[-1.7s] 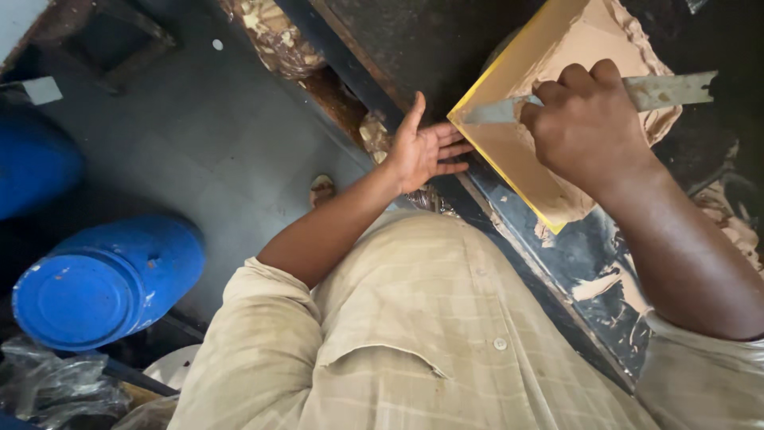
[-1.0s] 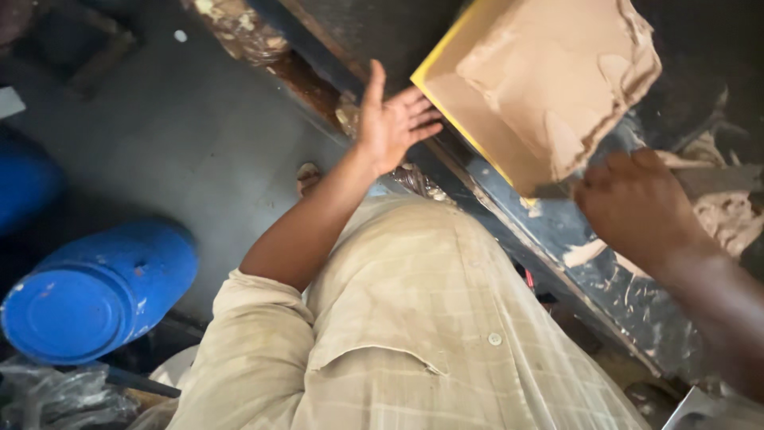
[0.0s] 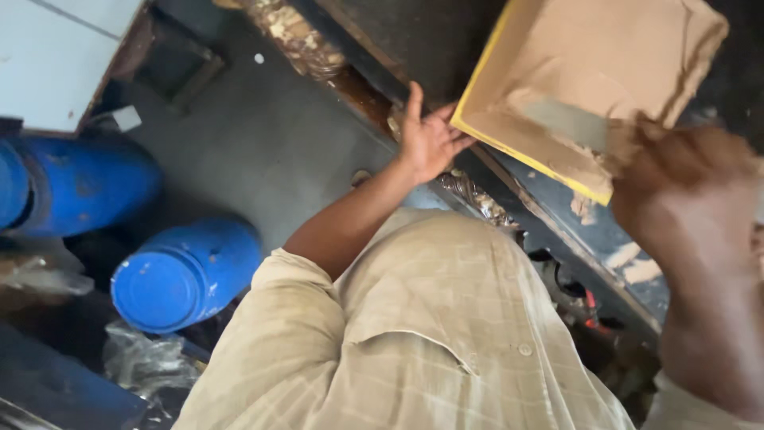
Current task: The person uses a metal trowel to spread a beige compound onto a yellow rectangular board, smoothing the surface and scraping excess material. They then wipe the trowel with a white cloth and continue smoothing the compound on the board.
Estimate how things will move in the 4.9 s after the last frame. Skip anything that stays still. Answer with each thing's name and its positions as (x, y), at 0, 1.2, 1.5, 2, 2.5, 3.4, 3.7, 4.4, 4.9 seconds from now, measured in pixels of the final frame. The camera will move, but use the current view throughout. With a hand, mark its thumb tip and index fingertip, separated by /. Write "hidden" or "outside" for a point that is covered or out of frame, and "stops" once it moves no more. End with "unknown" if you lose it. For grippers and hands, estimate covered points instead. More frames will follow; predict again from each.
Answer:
square frosted cake on yellow board: (591, 74) (576, 135) (592, 159) (633, 169) (616, 161) (620, 191) (643, 198) (616, 172) (624, 197)
long metal palette knife: (633, 141) (674, 294) (566, 290) (680, 242) (630, 184) (561, 303) (747, 306) (636, 207) (697, 265)
left hand: (409, 87)/(475, 98) (415, 121)/(469, 123) (447, 147)/(502, 167) (455, 151)/(515, 165) (459, 139)/(519, 158) (448, 162)/(505, 187) (448, 148)/(512, 163) (459, 153)/(525, 167) (448, 143)/(515, 156)
right hand: (632, 153)/(628, 139) (688, 314)/(694, 307) (580, 310)/(584, 303) (646, 242)/(641, 239) (579, 197)/(580, 196) (557, 324)/(559, 317) (733, 325)/(753, 303) (591, 226)/(591, 223) (647, 270)/(642, 266)

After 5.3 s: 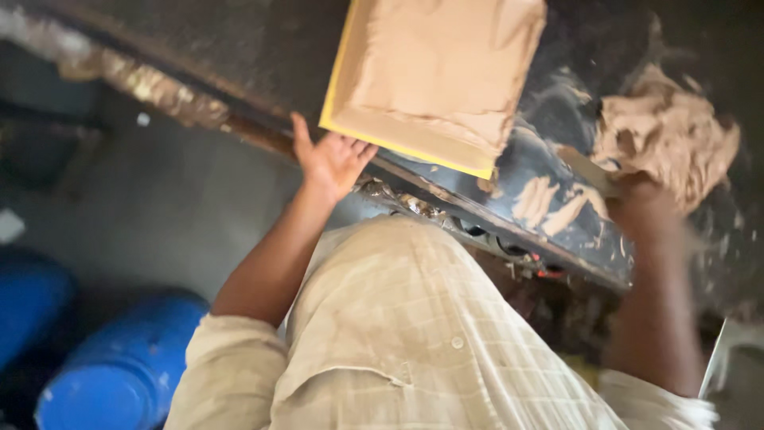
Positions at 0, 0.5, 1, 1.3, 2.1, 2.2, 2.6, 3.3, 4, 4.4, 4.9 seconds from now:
square frosted cake on yellow board: (436, 69) (479, 77) (487, 101) outside stops
long metal palette knife: (603, 179) (588, 237) (521, 225) (583, 272) (511, 248) (604, 266) (592, 281) (583, 178) (501, 67) hidden hidden
left hand: (290, 118)/(361, 109) (379, 111)/(423, 132) (453, 190)/(454, 181) (437, 193)/(433, 187) (433, 188)/(425, 183) (447, 187)/(441, 185) (448, 189)/(443, 183) (471, 172)/(463, 168) outside outside outside
right hand: (621, 198)/(625, 187) (552, 263)/(550, 246) (510, 249)/(514, 243) (572, 284)/(572, 266) (517, 281)/(518, 274) (567, 279)/(573, 274) (566, 282)/(572, 276) (579, 210)/(567, 212) (425, 116)/(436, 89) outside outside

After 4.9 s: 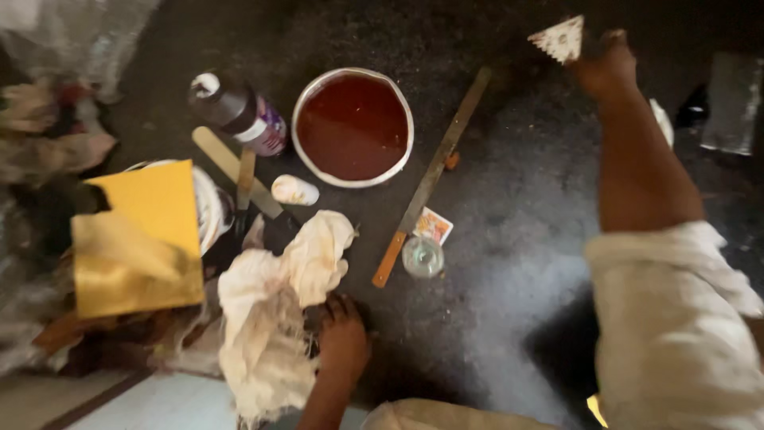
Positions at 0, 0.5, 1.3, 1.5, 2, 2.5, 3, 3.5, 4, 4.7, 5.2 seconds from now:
triangular serrated scraper: (561, 39) (542, 59) outside outside (440, 349) (419, 324) (406, 330) (437, 328) (424, 359) (419, 371) (437, 340)
white cloth: (277, 311) (277, 311) (372, 305) (495, 350) outside (455, 413) (459, 392) (486, 389) (482, 420) outside (466, 414)
left hand: (376, 332)/(343, 293) (374, 334)/(340, 298) outside/(307, 420) outside/(346, 402) (433, 356)/(437, 332) (412, 397)/(412, 383) (408, 410)/(407, 385) (416, 383)/(415, 360) (417, 392)/(415, 360) (410, 374)/(405, 341) (423, 400)/(421, 355)
right hand: (570, 60)/(609, 28) (537, 76)/(547, 78) (412, 349)/(411, 330) (586, 371)/(593, 351) (513, 415)/(533, 389) (401, 392)/(411, 355) (416, 359)/(412, 337) (436, 367)/(431, 350) (447, 394)/(448, 377) (507, 404)/(511, 389) (449, 380)/(446, 359)

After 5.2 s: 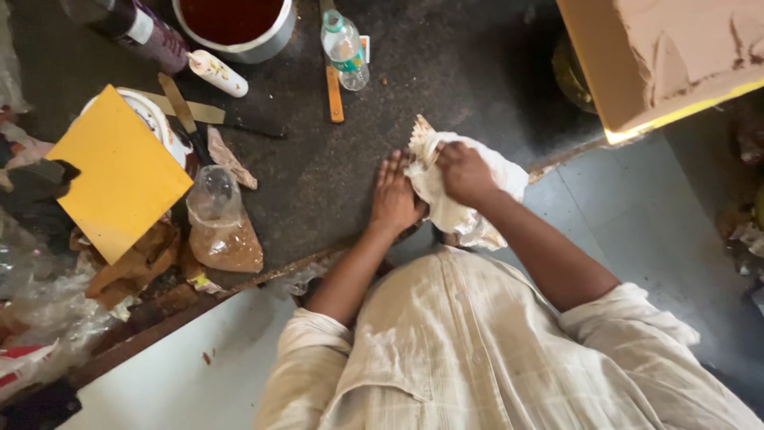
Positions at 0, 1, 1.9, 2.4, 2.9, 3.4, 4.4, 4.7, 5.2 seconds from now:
square frosted cake on yellow board: (674, 50) (674, 50) (674, 50) (674, 50) (674, 50) (674, 50) outside outside outside
triangular serrated scraper: (421, 137) (430, 145) (431, 167) (396, 200) (410, 245) (674, 221) outside outside outside
white cloth: (468, 189) (500, 160) (470, 198) (451, 151) (348, 151) (415, 183) (579, 226) stops
left hand: (427, 197)/(412, 157) (434, 190)/(419, 160) (428, 189)/(432, 182) (402, 213)/(387, 182) (402, 234)/(398, 219) (566, 205)/(570, 161) (732, 102)/(744, 113) outside outside
right hand: (446, 173)/(438, 157) (480, 94)/(480, 79) (448, 189)/(447, 178) (504, 118)/(546, 79) (471, 224)/(459, 169) (699, 224)/(698, 211) outside outside outside

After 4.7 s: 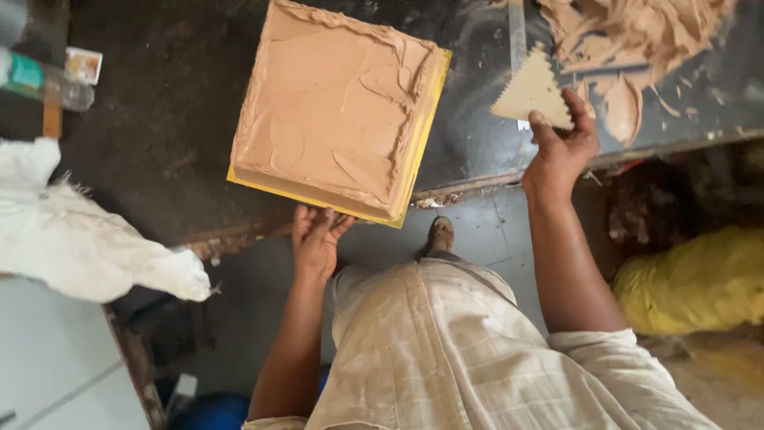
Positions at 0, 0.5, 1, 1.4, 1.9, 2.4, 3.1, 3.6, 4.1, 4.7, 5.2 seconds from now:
square frosted cake on yellow board: (340, 110) (356, 106) (355, 105) (374, 87) (376, 86) (358, 98) (358, 98) (358, 98) (316, 118) (361, 125) (370, 133)
long metal palette knife: (518, 48) (518, 48) (518, 48) (518, 48) (518, 48) (518, 48) outside (497, 15) (501, 62) stops
triangular serrated scraper: (532, 93) (446, 12) (459, 176) (495, 84) (562, 52) (608, 44) (668, 27) outside (472, 30) (456, 25) (463, 210)
left hand: (329, 210)/(322, 195) (372, 193)/(330, 183) (375, 193)/(331, 189) (376, 177)/(327, 172) (375, 178)/(334, 167) (431, 206)/(431, 195) (532, 62)/(493, 60) (477, 64)/(477, 61) (402, 187)/(396, 172) (398, 196)/(373, 193) (412, 199)/(389, 196)
right hand: (536, 114)/(557, 96) (463, 34)/(475, 51) (494, 173)/(487, 170) (515, 100)/(511, 98) (562, 77)/(575, 64) (605, 72)/(620, 55) (670, 47)/(684, 29) (623, 9)/outside (485, 44)/(481, 33) (471, 42)/(469, 41) (488, 212)/(481, 211)

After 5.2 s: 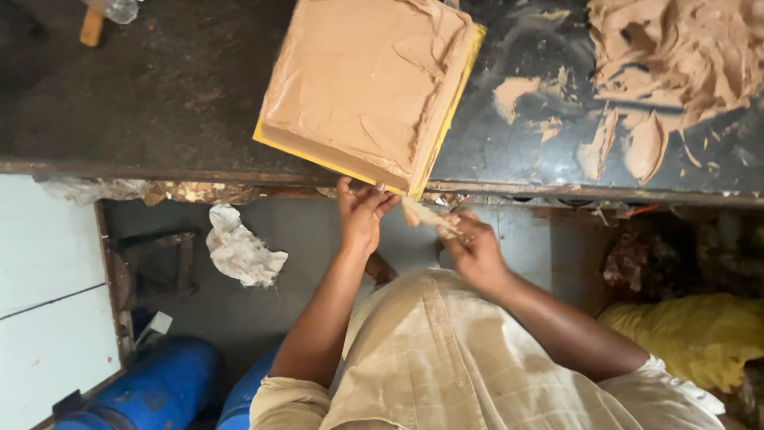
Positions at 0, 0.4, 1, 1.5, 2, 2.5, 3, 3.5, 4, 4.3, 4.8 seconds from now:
square frosted cake on yellow board: (368, 90) (420, 81) (477, 97) (483, 104) (463, 110) (437, 115) (434, 102) (430, 97) (433, 111) (442, 104) (432, 77)
triangular serrated scraper: (427, 217) (517, 173) (532, 65) (530, 170) (596, 144) (540, 81) (439, 226) (505, 191) (527, 69) (446, 232) (539, 191)
left hand: (381, 186)/(358, 173) (397, 186)/(375, 168) (412, 203)/(391, 180) (435, 201)/(410, 186) (345, 198)/(364, 189) (378, 204)/(376, 195) (396, 204)/(388, 194) (399, 205)/(389, 197) (399, 208)/(393, 199) (410, 203)/(401, 194) (344, 189)/(365, 181)
right hand: (451, 229)/(444, 226) (538, 173)/(541, 170) (538, 101)/(538, 105) (551, 195)/(553, 195) (594, 162)/(592, 156) (543, 103)/(536, 115) (458, 244)/(454, 240) (518, 195)/(526, 205) (526, 97)/(518, 100) (476, 248)/(466, 234) (550, 213)/(551, 220)

